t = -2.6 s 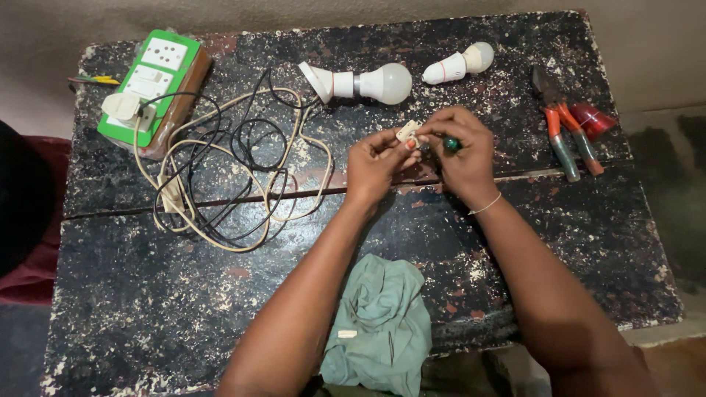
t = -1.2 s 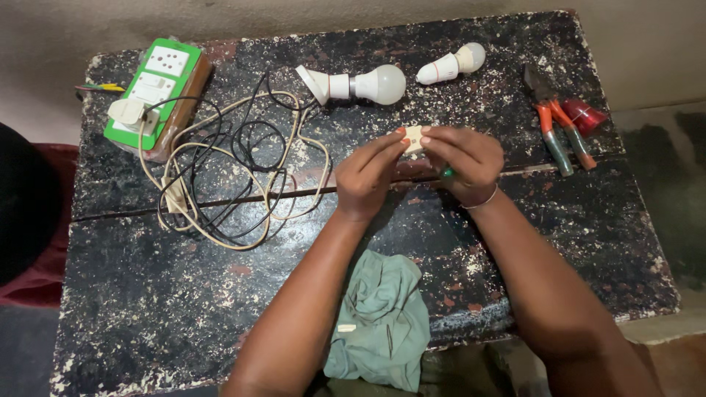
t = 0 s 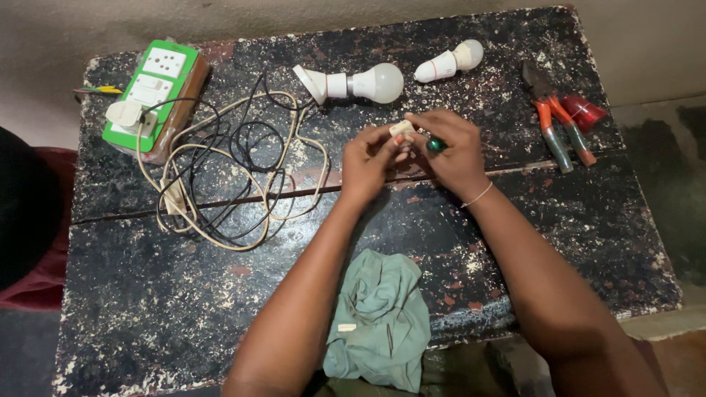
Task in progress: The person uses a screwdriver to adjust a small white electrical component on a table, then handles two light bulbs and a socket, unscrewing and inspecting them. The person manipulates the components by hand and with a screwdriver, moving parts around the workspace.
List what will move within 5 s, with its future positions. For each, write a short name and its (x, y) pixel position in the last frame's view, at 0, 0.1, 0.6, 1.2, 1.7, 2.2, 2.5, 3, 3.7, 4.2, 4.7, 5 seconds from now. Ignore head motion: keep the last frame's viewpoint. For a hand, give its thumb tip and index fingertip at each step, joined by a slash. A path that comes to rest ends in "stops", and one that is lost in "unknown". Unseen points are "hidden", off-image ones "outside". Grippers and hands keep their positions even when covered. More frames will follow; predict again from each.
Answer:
small white electrical switch: (402, 130) (399, 130) (384, 119) (383, 119) (384, 121) (386, 121) stops
green-handled screwdriver: (435, 144) (434, 136) (449, 131) (433, 145) (422, 150) (421, 150) (420, 148) (423, 135) (428, 140) (437, 126) stops
left hand: (398, 139)/(402, 128) (394, 136)/(398, 128) (377, 127)/(383, 124) (378, 127)/(381, 123) (379, 130)/(381, 123) (381, 130)/(383, 122) (384, 131)/(381, 122) (385, 134)/(384, 125) stops
right hand: (410, 135)/(406, 113) (406, 140)/(410, 108) (422, 132)/(440, 114) (435, 155)/(457, 150) (424, 161)/(445, 156) (422, 159)/(441, 152) (421, 156)/(439, 152) (428, 141)/(444, 133) (429, 148)/(442, 126) (448, 130)/(459, 114) (451, 137)/(462, 122) (449, 138)/(459, 125)

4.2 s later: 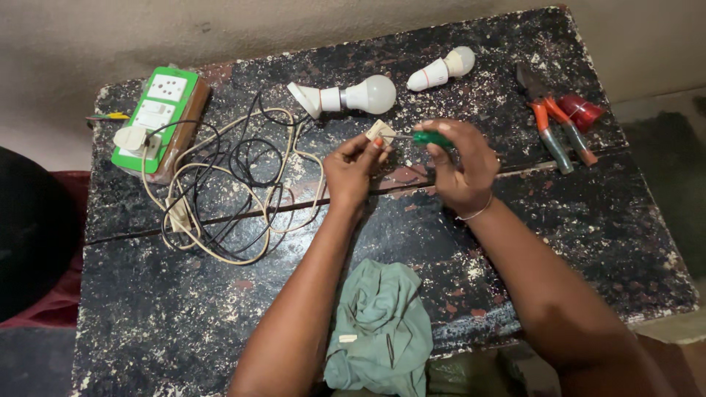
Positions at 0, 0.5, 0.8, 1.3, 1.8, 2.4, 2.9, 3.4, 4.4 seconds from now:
green-handled screwdriver: (419, 137) (420, 142) (418, 141) (416, 143) (413, 143) (409, 141) stops
right hand: (432, 140)/(439, 124) (435, 146)/(442, 132) (433, 148)/(439, 135) (432, 146)/(437, 137) (417, 149)/(425, 134) (417, 146)/(422, 131) (416, 147)/(423, 135) (418, 144)/(418, 133) (412, 149)/(425, 137)

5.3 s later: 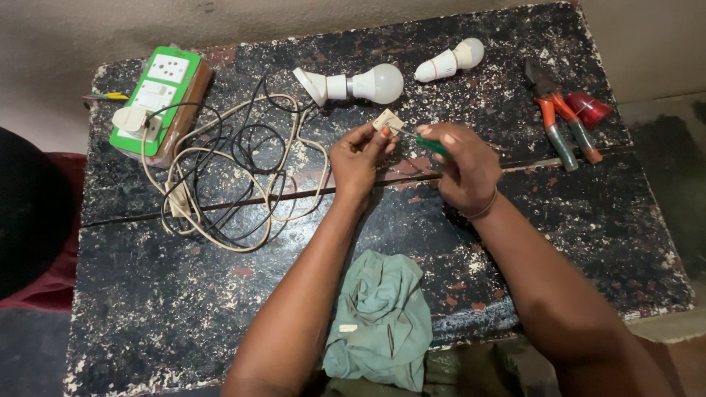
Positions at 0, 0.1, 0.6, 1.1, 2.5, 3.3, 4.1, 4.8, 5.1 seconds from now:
green-handled screwdriver: (422, 140) (422, 141) (421, 141) (420, 141) (425, 130) (433, 128) (421, 137) (421, 137) (431, 127)
right hand: (440, 143)/(444, 132) (439, 143)/(443, 132) (435, 144)/(441, 133) (433, 144)/(438, 133) (430, 134)/(442, 118) (437, 126)/(455, 120) (427, 146)/(440, 129) (420, 139)/(442, 134) (439, 121)/(457, 118)

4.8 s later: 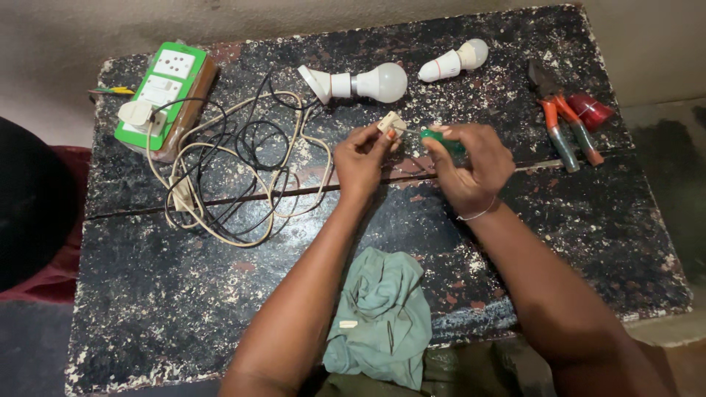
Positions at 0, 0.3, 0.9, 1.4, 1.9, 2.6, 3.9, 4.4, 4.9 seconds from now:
small white electrical switch: (392, 125) (387, 121) (386, 119) (387, 120) (386, 120) (381, 121) (407, 131) (409, 130) (385, 115)
green-handled screwdriver: (426, 135) (436, 125) (432, 130) (431, 132) (425, 134) (413, 136) (425, 123) (431, 123) (451, 126)
left hand: (391, 135)/(389, 124) (387, 131)/(384, 120) (383, 128)/(382, 117) (382, 128)/(381, 119) (384, 128)/(383, 118) (380, 131)/(379, 120) (399, 148)/(401, 141) (397, 148)/(403, 132) (379, 122)/(372, 107)
right hand: (425, 137)/(447, 132) (444, 119)/(462, 117) (437, 133)/(456, 126) (430, 141)/(452, 137) (423, 145)/(443, 139) (407, 150)/(421, 140) (438, 118)/(415, 111) (422, 133)/(421, 122) (449, 129)/(451, 125)

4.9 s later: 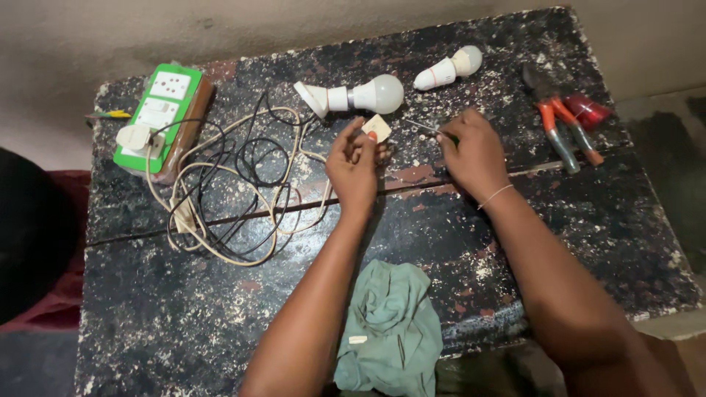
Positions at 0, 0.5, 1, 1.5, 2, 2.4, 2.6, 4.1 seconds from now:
small white electrical switch: (377, 128) (397, 139) (505, 107) stops
green-handled screwdriver: (443, 135) (488, 155) stops
large white bulb in angled socket: (354, 98) (354, 98) (354, 98) (354, 98) (354, 98) (353, 97) (357, 93) (386, 107)
left hand: (372, 136)/(364, 121) (395, 144)/(392, 130) (410, 153)/(414, 139) (385, 139)/(391, 128) (357, 131)/(352, 113) (344, 135)/(301, 107) (350, 140)/(297, 109) (413, 179)/(406, 178)
right hand: (442, 138)/(443, 134) (435, 133)/(440, 117) (517, 107)/(518, 91) (449, 119)/(456, 101) (376, 117)/(391, 68) (368, 113)/(379, 64) (369, 109)/(384, 68) (376, 119)/(420, 64)

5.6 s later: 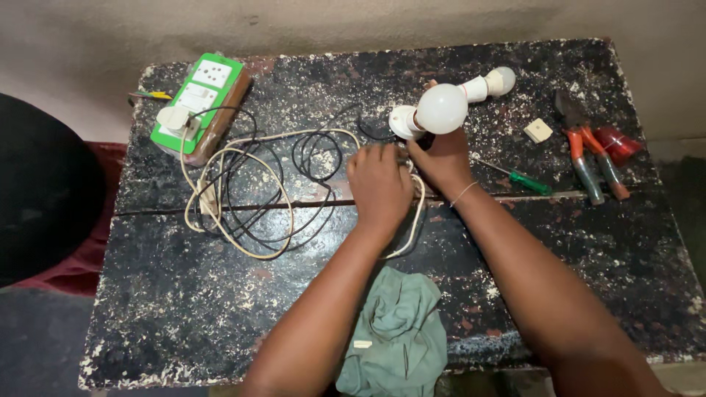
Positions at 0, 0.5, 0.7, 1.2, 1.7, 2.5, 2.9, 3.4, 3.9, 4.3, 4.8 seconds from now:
large white bulb in angled socket: (429, 115) (429, 112) (422, 112) (418, 116) (416, 111) (413, 108) (417, 109) (425, 106) (425, 107) (420, 108) (420, 114)
left hand: (398, 166)/(396, 154) (420, 172)/(391, 149) (423, 172)/(385, 136) (423, 171)/(380, 137) (417, 169)/(387, 131) (416, 167)/(398, 138) (417, 170)/(399, 138) (414, 168)/(397, 136) (409, 171)/(396, 136) stops
right hand: (411, 142)/(423, 105) (410, 141)/(421, 117) (408, 143)/(418, 118) (406, 141)/(416, 112) (407, 132)/(414, 112) (404, 129)/(414, 108) (406, 127)/(418, 104) (430, 115)/(439, 98) (426, 113)/(437, 96) (414, 133)/(422, 110) (416, 130)/(420, 108)

